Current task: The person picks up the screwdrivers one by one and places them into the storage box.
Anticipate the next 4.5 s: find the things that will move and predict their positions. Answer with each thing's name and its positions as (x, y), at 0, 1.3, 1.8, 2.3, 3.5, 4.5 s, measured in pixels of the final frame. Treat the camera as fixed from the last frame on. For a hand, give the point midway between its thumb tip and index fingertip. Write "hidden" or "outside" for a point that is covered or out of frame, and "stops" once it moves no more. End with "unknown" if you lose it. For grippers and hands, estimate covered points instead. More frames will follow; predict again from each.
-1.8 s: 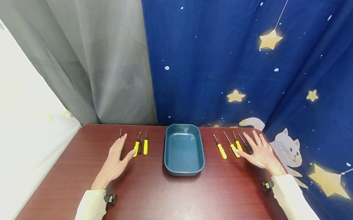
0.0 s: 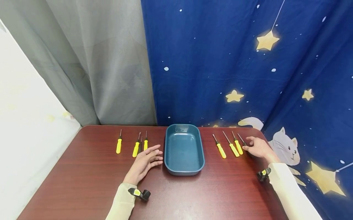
black-handled screwdriver: (245, 144) (245, 144) (245, 143) (246, 141) (237, 140) (226, 138)
left hand: (155, 149) (161, 152) stops
right hand: (242, 143) (243, 146) (244, 145) (244, 143) (233, 139) (223, 138)

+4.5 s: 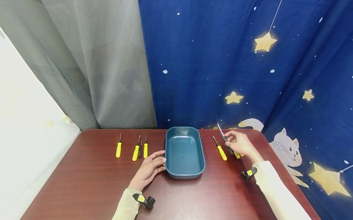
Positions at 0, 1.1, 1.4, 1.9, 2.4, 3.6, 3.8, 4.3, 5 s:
black-handled screwdriver: (226, 140) (216, 139) (213, 139) (208, 139) (202, 138) (191, 143) (189, 143) (184, 144) (179, 148)
right hand: (223, 140) (214, 139) (211, 139) (206, 139) (200, 139) (187, 142) (185, 142) (181, 144) (176, 149)

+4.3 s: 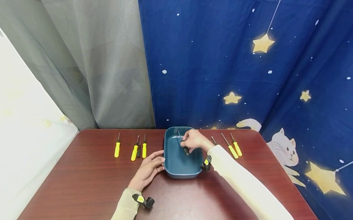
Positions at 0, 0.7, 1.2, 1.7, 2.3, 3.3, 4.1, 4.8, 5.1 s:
black-handled screwdriver: (183, 144) (178, 148) (175, 150) (173, 151) (172, 153) stops
right hand: (180, 144) (175, 149) (171, 151) (170, 151) (168, 152) (167, 152) (167, 147) (167, 147) (169, 145)

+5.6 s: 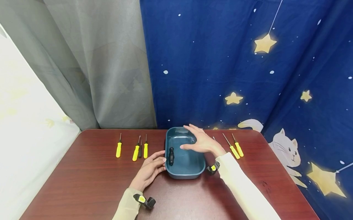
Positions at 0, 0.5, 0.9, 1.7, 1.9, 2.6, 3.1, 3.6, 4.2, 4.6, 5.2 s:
yellow-handled screwdriver: (220, 150) (220, 150) (220, 150) (220, 150) (220, 150) (220, 148) (220, 147) (219, 146) (216, 145) (214, 143) (209, 140)
right hand: (179, 137) (193, 132) (200, 134) (212, 140) (214, 142) (216, 147) (216, 147) (216, 146) (213, 142) (211, 140) (206, 138)

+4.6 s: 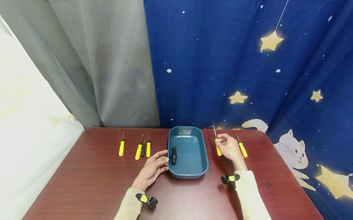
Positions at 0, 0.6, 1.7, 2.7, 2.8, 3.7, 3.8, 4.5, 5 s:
yellow-handled screwdriver: (217, 143) (213, 141) (203, 138) (194, 140) (194, 141) (187, 144) (186, 144) (182, 145) (180, 147)
right hand: (215, 139) (210, 138) (199, 136) (190, 139) (189, 139) (182, 142) (182, 142) (178, 144) (176, 146)

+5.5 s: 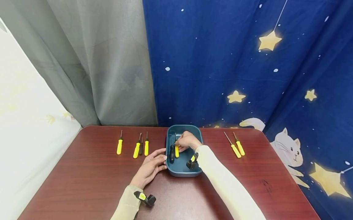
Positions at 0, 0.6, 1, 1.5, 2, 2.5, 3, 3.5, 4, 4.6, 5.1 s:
right hand: (174, 146) (174, 146) (174, 145) (173, 142) (176, 143) (182, 138) (193, 135) (207, 130) (217, 129) (225, 132) (233, 141)

